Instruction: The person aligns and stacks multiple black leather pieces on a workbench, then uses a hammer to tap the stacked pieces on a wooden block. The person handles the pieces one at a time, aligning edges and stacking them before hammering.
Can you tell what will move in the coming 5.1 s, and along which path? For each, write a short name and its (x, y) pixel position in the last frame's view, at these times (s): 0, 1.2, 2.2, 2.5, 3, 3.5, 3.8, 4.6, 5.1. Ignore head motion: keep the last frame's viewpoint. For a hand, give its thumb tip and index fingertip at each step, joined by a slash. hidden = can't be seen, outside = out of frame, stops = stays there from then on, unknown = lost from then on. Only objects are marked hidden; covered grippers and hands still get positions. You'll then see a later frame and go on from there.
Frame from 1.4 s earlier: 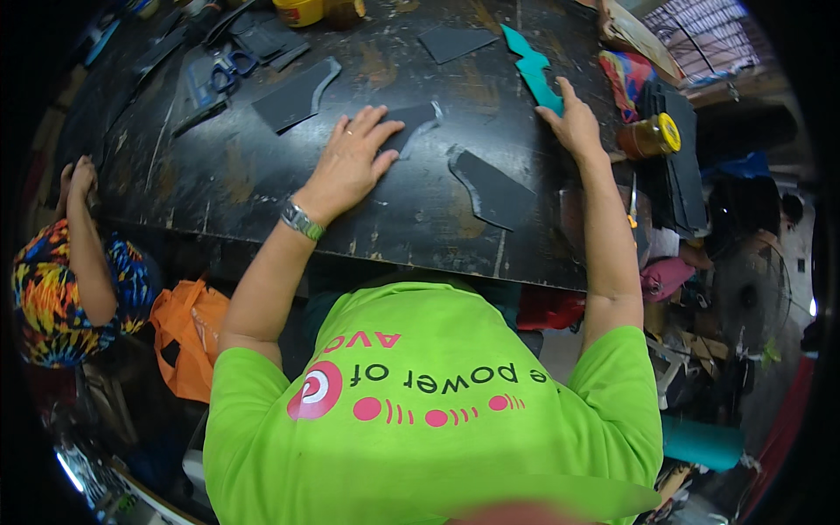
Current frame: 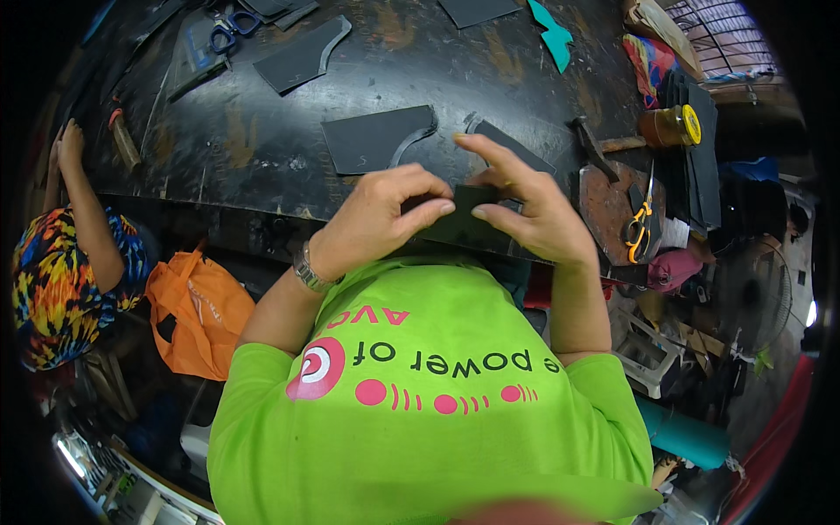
black leather side panel: (377, 139) (377, 139) (377, 139) (377, 139) (377, 139) (363, 153) (364, 153) (371, 154) (371, 153)
black winged leather piece with teal back: (469, 217) (451, 178) (442, 184) (440, 187) (433, 191) (427, 186) (427, 187) (423, 190) (437, 189)
left hand: (441, 202)/(438, 188) (421, 183)/(426, 165) (416, 205)/(415, 189) (406, 209)/(411, 196) (406, 206)/(410, 187) (372, 200)/(377, 175) (372, 200)/(378, 179) (386, 201)/(375, 188) (413, 254)/(421, 187)
right hand: (486, 211)/(479, 129) (462, 148)/(459, 104) (456, 154)/(444, 115) (451, 167)/(448, 117) (438, 174)/(432, 120) (427, 204)/(416, 142) (425, 203)/(411, 152) (418, 202)/(408, 145) (426, 221)/(434, 159)

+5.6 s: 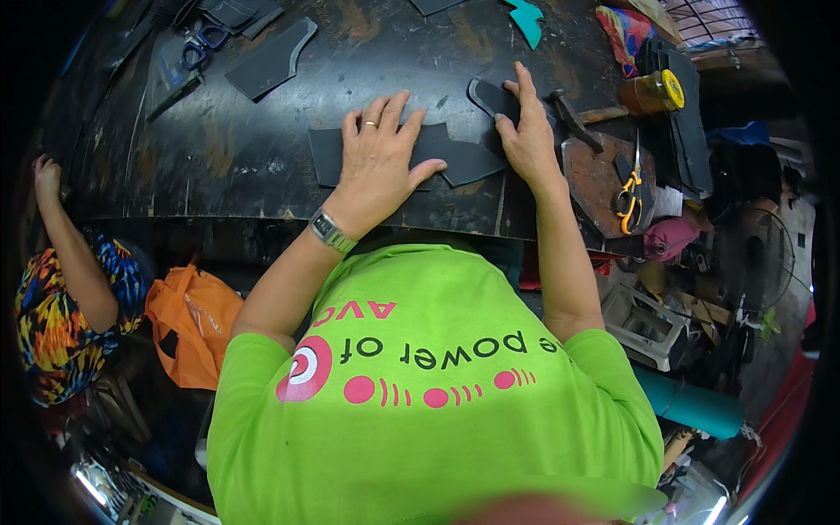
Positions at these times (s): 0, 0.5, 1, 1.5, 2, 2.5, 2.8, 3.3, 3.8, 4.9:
black leather side panel: (335, 155) (301, 203) (363, 241) (354, 241) (360, 242) (358, 236) (366, 230) (365, 229) (364, 232) (371, 237)
black winged leather piece with teal back: (444, 152) (420, 217) (438, 194) (433, 188) (433, 187) (436, 192) (450, 186) (441, 181) (441, 186) (439, 188)
black leather side panel: (499, 102) (463, 142) (469, 144) (478, 140) (476, 139) (476, 138) (489, 126) (478, 118) (468, 111) (465, 112)
left hand: (430, 158)/(421, 116) (406, 193)/(408, 160) (417, 180)/(412, 130) (404, 183)/(410, 163) (407, 184)/(418, 164) (425, 168)/(444, 137) (442, 168)/(469, 119) (429, 166)/(464, 134) (441, 165)/(473, 129) (434, 167)/(459, 123)
right hand: (498, 117)/(518, 65) (471, 148)/(462, 98) (463, 183)/(458, 125) (456, 166)/(453, 114) (455, 168)/(451, 116) (460, 182)/(452, 117) (472, 182)/(483, 113) (469, 173)/(501, 114) (458, 174)/(499, 107) (461, 163)/(477, 135)

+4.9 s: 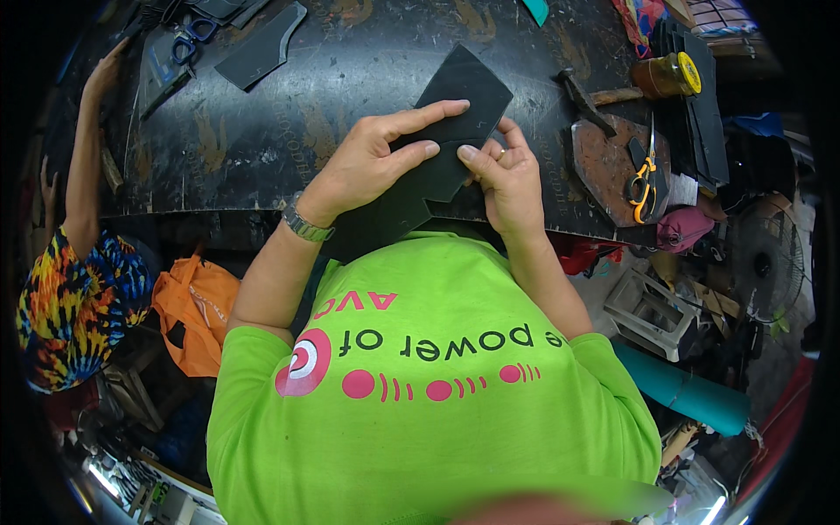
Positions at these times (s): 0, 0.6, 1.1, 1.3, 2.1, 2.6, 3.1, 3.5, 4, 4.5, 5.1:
black leather side panel: (367, 226) (309, 178) (306, 187) (303, 185) (308, 190) (442, 88) (706, 79) (711, 85) hidden hidden hidden
black winged leather piece with teal back: (440, 173) (410, 150) (411, 160) (413, 142) (398, 144) (516, 136) (707, 125) (712, 126) hidden hidden hidden
black leather side panel: (466, 92) (462, 96) (461, 92) (458, 90) (460, 87) (567, 174) (697, 159) (712, 165) hidden hidden hidden
black leather side panel: (260, 51) (260, 51) (260, 51) (260, 51) (260, 51) (260, 51) (260, 51) (260, 51) (266, 44) (332, 123) (353, 124)
black winged leather piece with teal back: (535, 9) (535, 9) (535, 9) (535, 9) (535, 9) (535, 9) (535, 9) (535, 9) (535, 9) (535, 9) outside
black leather side panel: hidden hidden hidden hidden outside outside outside outside outside (486, 88) (510, 122)
left hand: (433, 151)/(459, 104) (430, 144)/(441, 83) (419, 190)/(406, 125) (404, 206)/(388, 133) (383, 223)/(374, 151) (381, 190)/(348, 111) (359, 159)/(349, 123) (368, 158)/(357, 125) (287, 63)/(263, 40) (336, 163)/(331, 113) (344, 146)/(342, 120)
right hand: (462, 147)/(480, 116) (477, 147)/(495, 115) (404, 193)/(421, 117) (424, 182)/(450, 110) (402, 138)/(398, 71) (538, 127)/(535, 97) (717, 110)/(726, 105) (659, 44)/(680, 30) outside (536, 114)/(503, 78) (522, 2)/outside

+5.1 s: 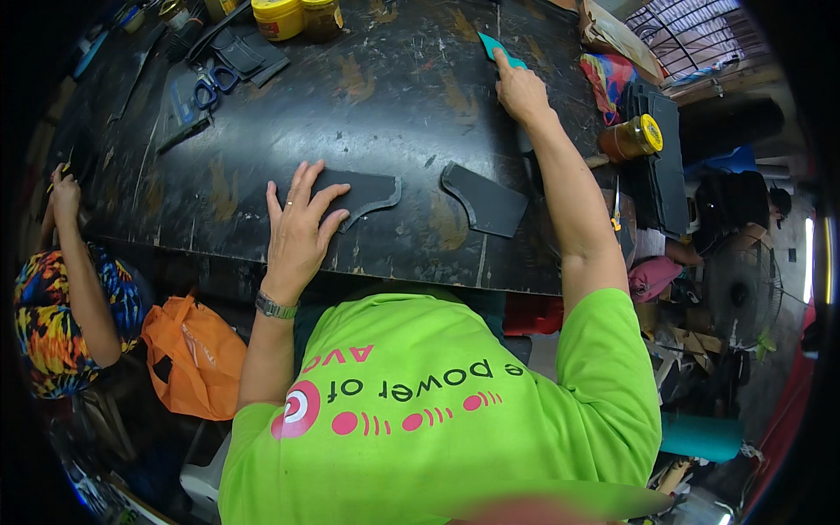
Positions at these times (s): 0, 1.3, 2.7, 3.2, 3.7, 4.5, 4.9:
black leather side panel: (352, 194) (330, 184) (332, 184) (332, 183) (337, 169) stops
black winged leather piece with teal back: (507, 60) (404, 209) (401, 211) (400, 213) (391, 231) (378, 234) (374, 237)
left hand: (342, 213)/(342, 189) (380, 217)/(373, 178) (378, 210)/(375, 188) (380, 213)/(369, 171) (372, 226)/(356, 176) (358, 225)/(340, 203) (346, 226)/(312, 195)
right hand: (503, 79)/(503, 48) (421, 189)/(415, 162) (412, 180)/(415, 175) (405, 183)/(415, 159) (396, 214)/(393, 198) (387, 210)/(385, 207) (385, 217)/(379, 207)

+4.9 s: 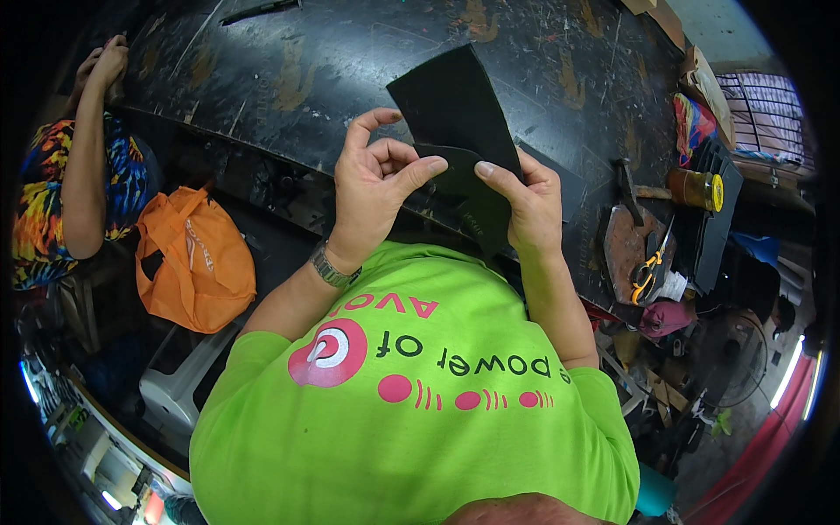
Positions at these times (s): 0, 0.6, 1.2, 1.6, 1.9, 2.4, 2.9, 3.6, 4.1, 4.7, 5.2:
black leather side panel: (451, 101) (448, 104) (444, 102) (457, 108) (458, 112) (458, 111) (437, 106) (391, 97) (386, 89) (372, 90) (338, 141)
black winged leather piece with teal back: (463, 184) (464, 182) (461, 190) (467, 192) (463, 198) (461, 198) (458, 194) (454, 141) (446, 140) (460, 135) (438, 193)
black leather side panel: (561, 183) (561, 183) (561, 183) (561, 183) (561, 183) (561, 183) (561, 183) (561, 183) (561, 183) (547, 166) (535, 163)
left hand: (437, 162)/(403, 114) (436, 164)/(439, 146) (436, 160)/(439, 148) (445, 169)/(441, 144) (440, 168)/(423, 127) (435, 165)/(433, 142) (435, 152)/(435, 142) (370, 134)/(349, 90) (415, 186)/(415, 118) (460, 127)/(457, 86) (449, 166)/(437, 145)
right hand: (478, 168)/(472, 155) (478, 168)/(472, 155) (471, 179)/(464, 170) (468, 163)/(466, 173) (465, 157)/(458, 171) (462, 160)/(457, 172) (447, 162)/(447, 166) (460, 117)/(470, 85) (403, 186)/(430, 113) (517, 180)/(571, 130) (529, 183)/(532, 127)

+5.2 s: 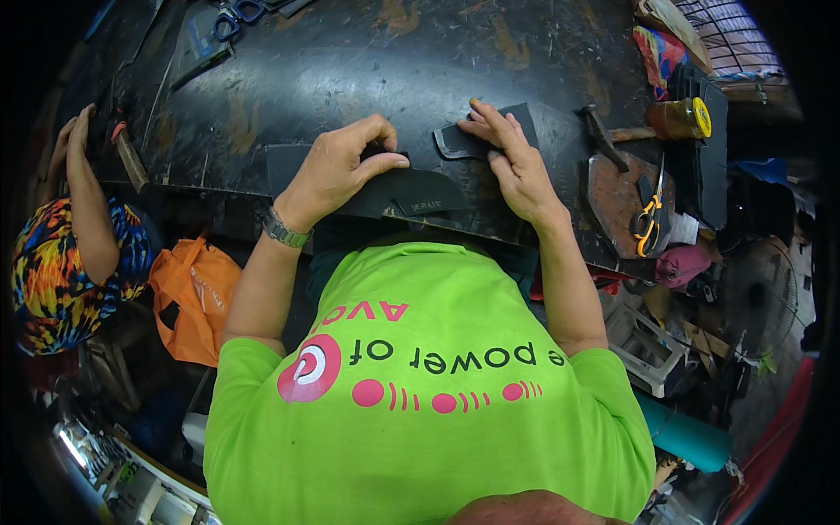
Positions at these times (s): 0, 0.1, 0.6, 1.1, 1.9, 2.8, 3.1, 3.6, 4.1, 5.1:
black leather side panel: (291, 168) (297, 183) (363, 238) (368, 243) (377, 239) (378, 239) (378, 240) (377, 242) (388, 223) (393, 231)
black winged leather piece with teal back: (398, 190) (414, 197) (449, 202) (446, 203) (451, 179) (452, 181) (452, 182) (458, 179) (476, 176) (471, 176)
black leather side panel: (483, 135) (483, 134) (494, 131) (494, 129) (497, 126) (496, 125) (496, 126) (491, 131) (511, 113) (500, 102)
left hand: (401, 162)/(385, 145) (408, 168)/(391, 154) (440, 186)/(432, 167) (432, 185)/(423, 146) (420, 185)/(428, 157) (426, 182)/(431, 155) (410, 191)/(426, 160) (430, 180)/(449, 149) (469, 167)/(484, 98) (468, 156)/(495, 113)
right hand: (492, 157)/(476, 100) (482, 154)/(479, 98) (485, 169)/(481, 121) (475, 192)/(467, 132) (474, 160)/(473, 116) (473, 161)/(470, 115) (473, 162)/(470, 117) (496, 170)/(494, 120) (506, 167)/(518, 115) (501, 162)/(547, 115)

